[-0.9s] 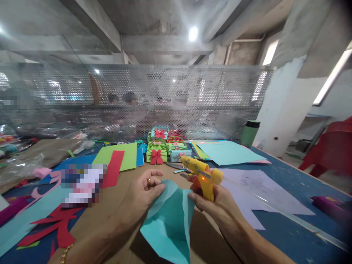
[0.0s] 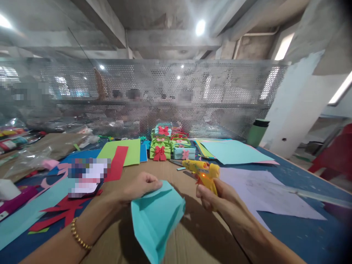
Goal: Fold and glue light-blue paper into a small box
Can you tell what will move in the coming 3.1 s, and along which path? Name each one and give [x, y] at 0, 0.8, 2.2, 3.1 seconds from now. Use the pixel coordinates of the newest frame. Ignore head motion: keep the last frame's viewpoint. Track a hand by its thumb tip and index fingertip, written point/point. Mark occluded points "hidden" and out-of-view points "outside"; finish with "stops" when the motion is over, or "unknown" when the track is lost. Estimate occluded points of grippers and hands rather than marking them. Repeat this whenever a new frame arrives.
light-blue folded paper box: [157, 218] [155, 225] [155, 224] [156, 229]
yellow hot glue gun: [202, 173] [190, 196] [188, 196] [195, 182]
left hand: [169, 184]/[154, 194] [158, 193]/[143, 194] [159, 190]/[146, 197] [155, 195]/[142, 196]
right hand: [197, 183]/[200, 192] [196, 207]/[198, 215] [192, 202]/[196, 211] [196, 187]/[203, 208]

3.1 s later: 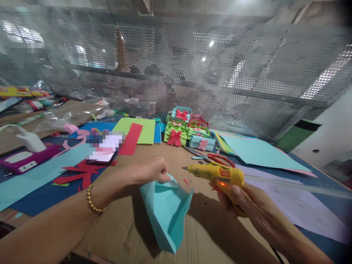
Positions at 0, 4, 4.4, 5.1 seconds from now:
light-blue folded paper box: [167, 211] [165, 220] [166, 218] [162, 214]
yellow hot glue gun: [220, 177] [283, 198] stops
right hand: [224, 183]/[224, 206] [201, 192]/[196, 198] [202, 184]/[195, 185] [192, 196]/[183, 188]

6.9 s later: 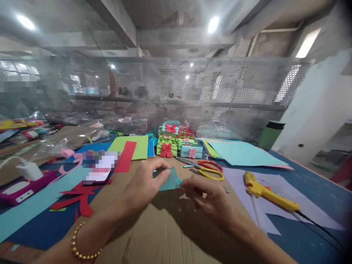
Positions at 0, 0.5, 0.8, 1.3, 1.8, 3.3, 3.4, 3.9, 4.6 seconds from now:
light-blue folded paper box: [168, 180] [170, 177] [178, 172] [180, 178] [181, 181] [179, 176] [181, 177] [182, 183] [184, 195]
left hand: [169, 169]/[172, 176] [170, 170]/[174, 166] [179, 180]/[180, 179] [179, 180]/[179, 187] [180, 183]/[179, 190] [178, 179]/[182, 181] [178, 177]/[182, 178] [180, 182]/[184, 183] [179, 185]/[186, 187]
right hand: [186, 188]/[181, 193] [182, 188]/[183, 195] [185, 182]/[181, 185] [185, 181]/[190, 193] [184, 187]/[191, 192] [194, 174]/[194, 184] [197, 175]/[195, 183] [192, 186]/[188, 187] [194, 186]/[188, 183]

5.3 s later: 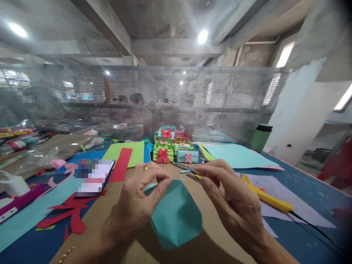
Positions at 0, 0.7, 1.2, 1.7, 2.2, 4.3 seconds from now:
light-blue folded paper box: [175, 213] [176, 212] [166, 201] [166, 198] [169, 203] [174, 205]
yellow hot glue gun: [262, 195] [256, 193] [254, 192] [241, 186] [221, 175] hidden
left hand: [168, 181]/[171, 184] [172, 181]/[173, 185] [166, 173]/[165, 174] [164, 171]/[167, 173] [169, 176]/[172, 180] [170, 181]/[176, 182]
right hand: [201, 181]/[191, 174] [235, 166]/[226, 165] [258, 195]/[259, 200] unknown

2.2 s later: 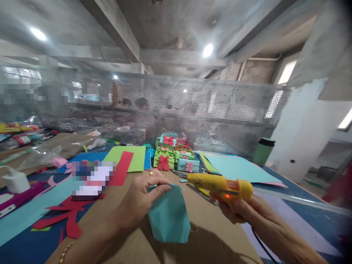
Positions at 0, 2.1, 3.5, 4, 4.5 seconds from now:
light-blue folded paper box: [169, 214] [173, 217] stops
yellow hot glue gun: [223, 189] hidden [226, 213] [230, 212] [233, 212]
left hand: [170, 185]/[173, 190] [171, 191]/[177, 193] [173, 192]/[178, 194] [173, 190]/[179, 193] [173, 189]/[174, 191]

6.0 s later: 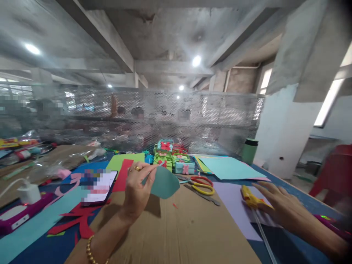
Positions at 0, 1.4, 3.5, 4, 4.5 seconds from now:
light-blue folded paper box: [163, 183] [179, 223] hidden [169, 229] [168, 226]
yellow hot glue gun: [253, 199] [252, 201] [193, 181] [173, 187] [172, 189]
left hand: [154, 169]/[159, 166] [171, 189]/[170, 201] unknown
right hand: [252, 198]/[250, 193] [182, 201]/[195, 207] [203, 194]/[203, 199] [183, 201]/[186, 207] [181, 203]/[182, 205]

